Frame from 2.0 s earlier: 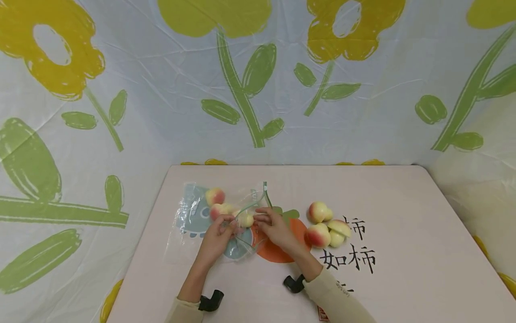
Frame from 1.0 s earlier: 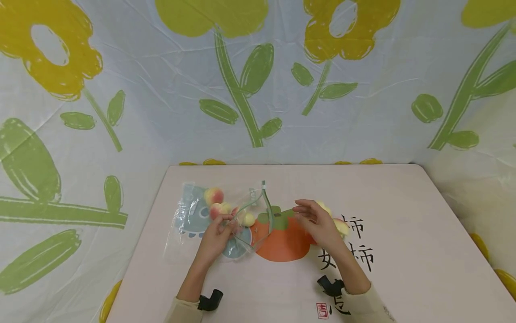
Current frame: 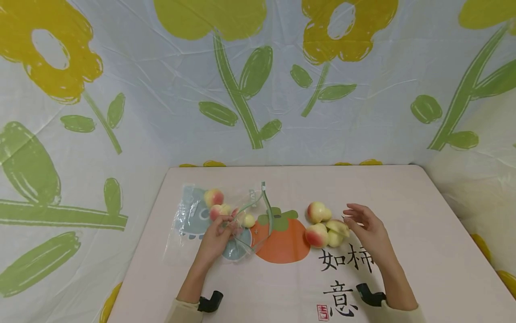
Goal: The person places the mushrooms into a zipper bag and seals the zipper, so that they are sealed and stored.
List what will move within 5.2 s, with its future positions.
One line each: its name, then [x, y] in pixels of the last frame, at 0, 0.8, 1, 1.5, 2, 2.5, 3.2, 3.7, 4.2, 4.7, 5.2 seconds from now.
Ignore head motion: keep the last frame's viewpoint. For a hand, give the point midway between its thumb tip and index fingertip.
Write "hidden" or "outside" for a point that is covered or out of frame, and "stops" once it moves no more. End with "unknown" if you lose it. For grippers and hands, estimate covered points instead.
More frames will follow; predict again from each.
yellow and red toy mushroom: [337, 232] [336, 232] [336, 231] [336, 231] [340, 226] [321, 209] [281, 207] [265, 213] [262, 218] [259, 220] [251, 223]
right hand: [348, 212] [344, 224] [343, 225] [344, 225] [350, 219] [330, 204] [288, 202] [270, 208] [265, 213] [264, 215] [259, 218]

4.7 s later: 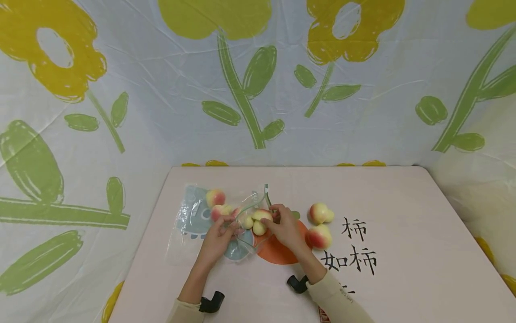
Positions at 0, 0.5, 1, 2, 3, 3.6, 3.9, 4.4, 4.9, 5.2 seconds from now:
yellow and red toy mushroom: [261, 221] [254, 225] [251, 226] [245, 221] stops
right hand: [266, 215] [262, 218] [262, 220] [278, 218] [334, 203] [334, 208] [332, 210] stops

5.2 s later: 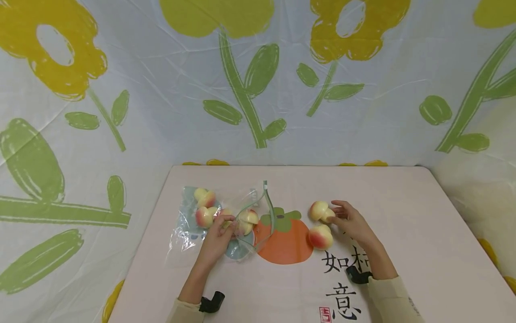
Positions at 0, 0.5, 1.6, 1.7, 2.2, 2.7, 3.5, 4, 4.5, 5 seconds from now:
yellow and red toy mushroom: [322, 212] [323, 210] [290, 212] [286, 214] [275, 218] [265, 224] [256, 215] [250, 209] [245, 208] [247, 213]
right hand: [332, 210] [335, 209] [300, 210] [295, 212] [283, 216] [273, 222] [267, 214] [267, 212] [264, 215] [267, 218]

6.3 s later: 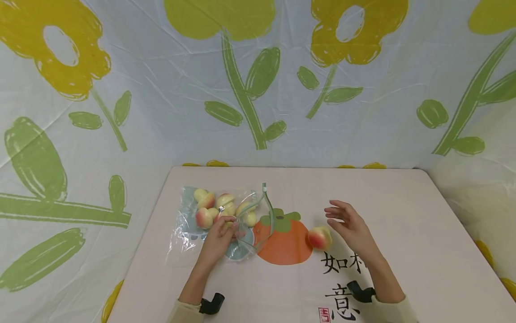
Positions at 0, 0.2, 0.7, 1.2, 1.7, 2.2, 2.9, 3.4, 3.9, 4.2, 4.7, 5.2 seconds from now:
yellow and red toy mushroom: [319, 238] [319, 238] [319, 238] [319, 238] [317, 238] [318, 236] [317, 231] [299, 226] [283, 218] [274, 216] [264, 214] [261, 213]
right hand: [331, 212] [336, 214] [331, 222] [327, 228] [327, 232] [326, 236] [325, 232] [309, 228] [290, 220] [282, 218] [273, 213] [269, 214]

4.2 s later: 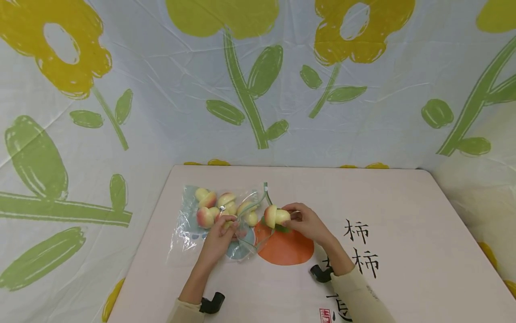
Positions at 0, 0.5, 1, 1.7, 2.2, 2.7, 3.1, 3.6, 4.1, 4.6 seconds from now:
yellow and red toy mushroom: [276, 216] [266, 214] [262, 213] [257, 212] [251, 214] [244, 213] [247, 216] stops
left hand: [238, 224] [238, 224] [238, 223] [239, 223] [240, 222] [240, 223] [240, 223] [242, 222] [249, 223] [265, 228]
right hand: [284, 218] [274, 213] [270, 214] [269, 213] [267, 216] [263, 219] [265, 219] [268, 219] [278, 216] [289, 215]

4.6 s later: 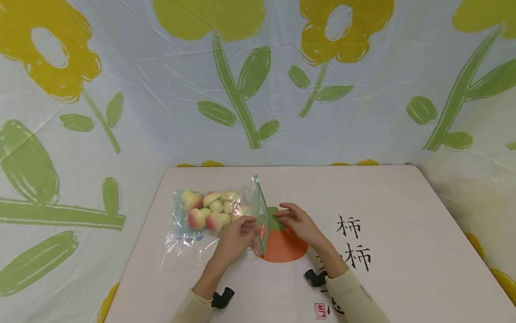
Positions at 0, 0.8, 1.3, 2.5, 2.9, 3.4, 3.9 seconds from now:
left hand: [259, 226] [266, 233] [253, 200] [255, 177] stops
right hand: [282, 213] [286, 211] [285, 208] [270, 184] [263, 180] [258, 180] [258, 181]

